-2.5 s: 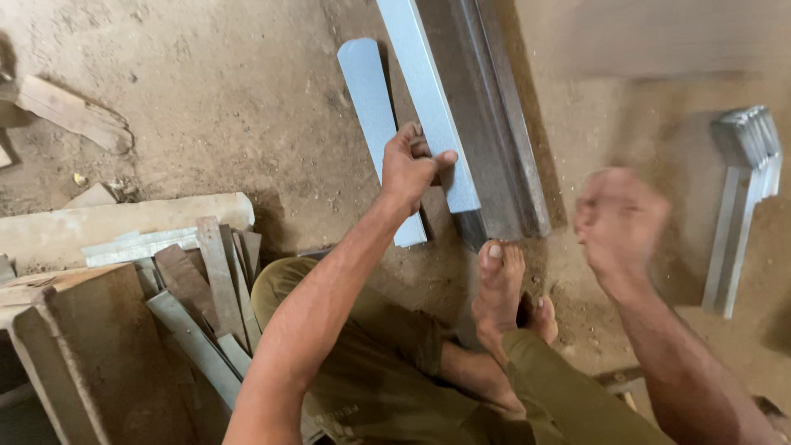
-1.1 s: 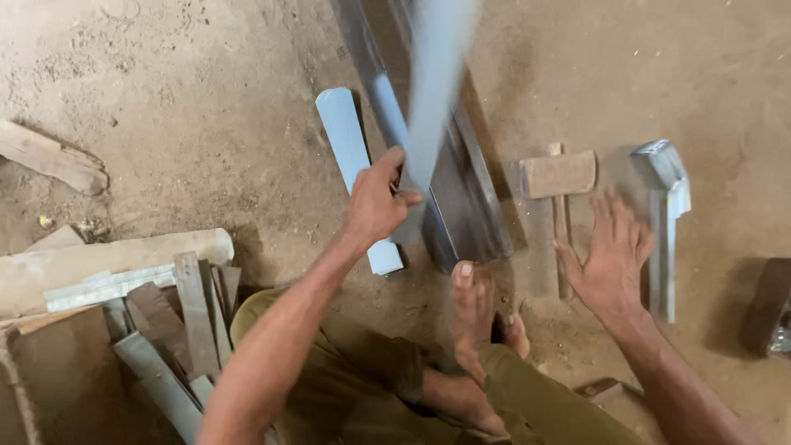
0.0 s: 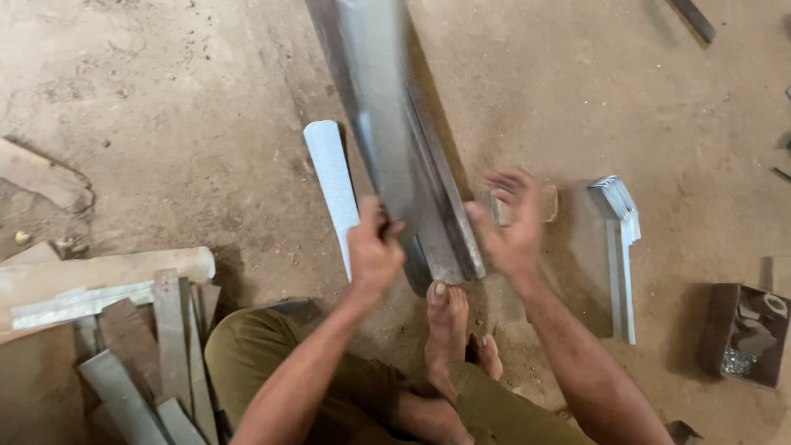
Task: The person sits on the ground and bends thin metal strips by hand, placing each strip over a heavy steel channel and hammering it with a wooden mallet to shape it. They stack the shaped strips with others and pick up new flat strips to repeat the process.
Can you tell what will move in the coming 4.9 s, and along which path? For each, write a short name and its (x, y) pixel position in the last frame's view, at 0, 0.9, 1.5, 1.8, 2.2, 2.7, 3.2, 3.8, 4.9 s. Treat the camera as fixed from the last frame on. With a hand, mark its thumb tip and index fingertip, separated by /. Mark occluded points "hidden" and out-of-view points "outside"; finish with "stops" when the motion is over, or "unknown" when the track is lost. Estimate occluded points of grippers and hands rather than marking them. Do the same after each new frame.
wooden mallet: (541, 204) (645, 239) (495, 244) (543, 259) (502, 162) (450, 68) (633, 19) (535, 62) (584, 268)
galvanized metal strip with rounded end: (386, 111) (379, 161) (383, 161) (393, 191) (406, 197) stops
left hand: (393, 222)/(389, 210) (408, 234)/(400, 218) (412, 237)/(404, 222) (427, 274)/(414, 258) (380, 122)/(377, 124) (379, 118)/(374, 131) stops
right hand: (477, 215)/(509, 184) (576, 329)/(562, 322) (521, 314)/(530, 313) (491, 261)/(479, 258) (512, 227)/(505, 241) (485, 147)/(480, 170) (561, 139)/(527, 161) (525, 182)/(510, 202) (598, 307)/(569, 303)

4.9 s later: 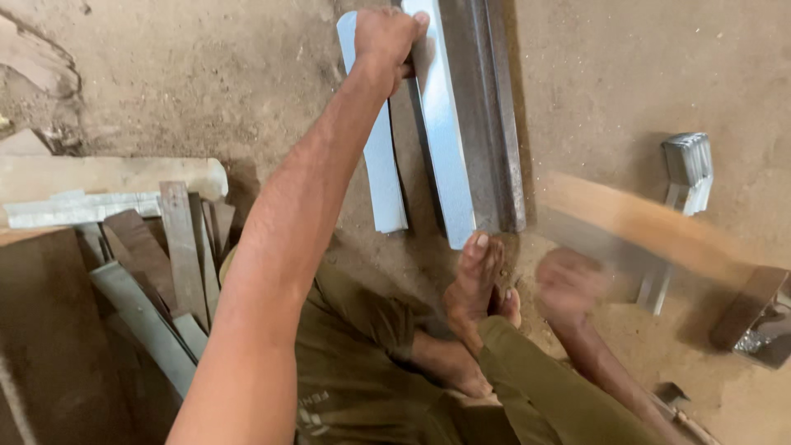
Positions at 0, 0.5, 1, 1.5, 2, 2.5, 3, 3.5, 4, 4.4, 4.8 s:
wooden mallet: (630, 235) (737, 292) (576, 148) (571, 115) (771, 110) outside outside outside (542, 68) outside outside
galvanized metal strip with rounded end: (444, 130) (443, 129) (440, 122) (440, 123) (438, 127) (438, 128) (439, 129) (444, 141) (435, 134) (436, 128) (423, 99)
left hand: (424, 16)/(413, 29) (425, 14)/(415, 27) (423, 15)/(412, 26) (423, 16)/(414, 28) (422, 17)/(411, 30) (422, 17)/(412, 24) (421, 17)/(413, 28) (426, 25)/(418, 37) (446, 131)/(402, 70) (441, 158)/(423, 70) (430, 129)/(405, 32)
right hand: (636, 279)/(602, 268) (647, 290)/(602, 274) (577, 230)/(554, 234) (578, 179)/(552, 201) (572, 156)/(546, 164) (579, 109)/(544, 136) (553, 85)/(538, 125) (533, 64)/(535, 98) (532, 160)/(520, 177) (572, 122)/(549, 141) (601, 89)/(556, 109)

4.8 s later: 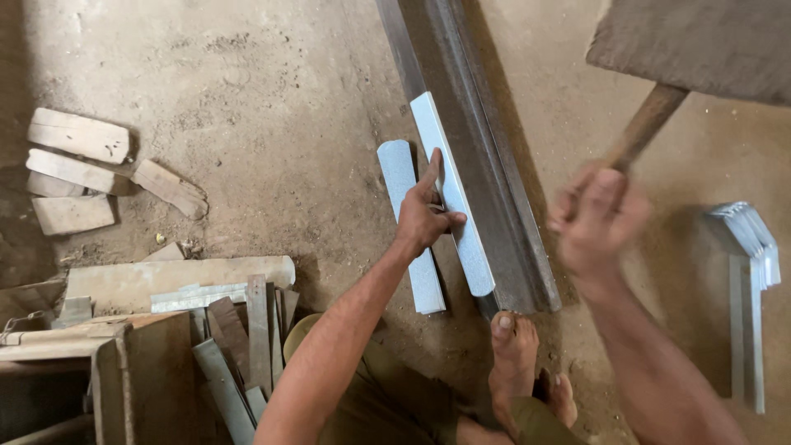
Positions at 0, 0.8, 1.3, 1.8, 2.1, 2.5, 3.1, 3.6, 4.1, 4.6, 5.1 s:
wooden mallet: (695, 49) (502, 170) (742, 189) (609, 220) (573, 265) (566, 260) (566, 260) (605, 243) (542, 255) (533, 256) (560, 250)
galvanized metal strip with rounded end: (452, 194) (455, 190) (453, 185) (455, 184) (454, 182) (656, 255) (585, 241) (452, 141) (458, 155) (462, 153) (477, 201)
left hand: (462, 218)/(433, 147) (466, 219)/(436, 147) (466, 219)/(434, 147) (464, 216)/(432, 143) (470, 214)/(423, 154) (554, 208)/(575, 185) (523, 223)/(521, 211) (462, 151)/(451, 142) (458, 163)/(454, 152) (459, 164)/(455, 154) (483, 227)/(475, 223)
right hand: (594, 177)/(563, 195) (573, 236)/(566, 261) (617, 280)/(598, 290) (612, 325)/(609, 324) (597, 341)/(604, 334) (657, 294)/(585, 279) (516, 235)/(512, 222) (607, 320)/(621, 308) (576, 350)/(579, 347) (586, 340)/(593, 338) (585, 334)/(592, 352)

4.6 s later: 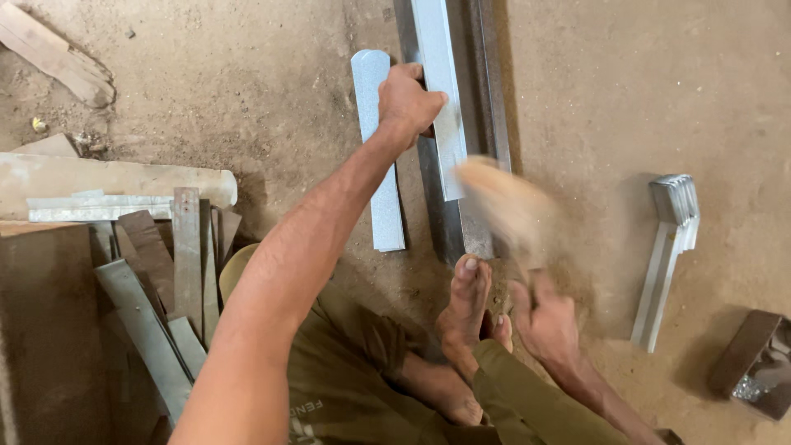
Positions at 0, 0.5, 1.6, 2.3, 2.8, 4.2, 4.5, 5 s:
wooden mallet: (504, 204) (531, 201) (767, 111) (469, 71) (621, 140) (635, 251) (748, 390) (658, 210)
galvanized metal strip with rounded end: (442, 87) (451, 142) (455, 144) (461, 148) (465, 147) (458, 146) stops
left hand: (438, 98)/(434, 87) (452, 171)/(444, 166) (455, 164)/(451, 152) (449, 169)/(449, 160) (454, 36)/(438, 36) (431, 38)/(422, 20) (432, 39)/(420, 18) (428, 39)/(415, 16)
right hand: (530, 289)/(534, 288) (529, 284)/(531, 301) (526, 144)/(537, 161) (529, 184)/(545, 197) (582, 258)/(576, 253) (512, 273)/(518, 259) (576, 319)/(569, 298) (551, 319)/(546, 301)

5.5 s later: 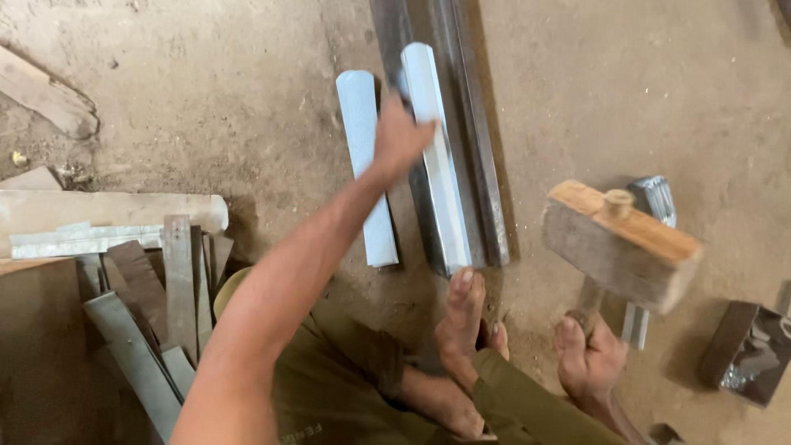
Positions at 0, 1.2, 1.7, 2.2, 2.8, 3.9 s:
wooden mallet: (618, 247) (556, 258) (556, 258) (518, 247) (507, 158) (724, 301)
galvanized metal strip with rounded end: (440, 158) (497, 261) (525, 181) (294, 215) (337, 203) (340, 200)
left hand: (439, 115)/(410, 92) (492, 263)/(505, 251) (522, 199)/(538, 195) (373, 198)/(375, 181) (403, 192)/(430, 168) (398, 188)/(427, 163)
right hand: (577, 319)/(565, 316) (438, 234)/(445, 217) (448, 223)/(455, 205) (520, 299)/(529, 294) (523, 249)/(502, 240) (554, 273)/(552, 258)

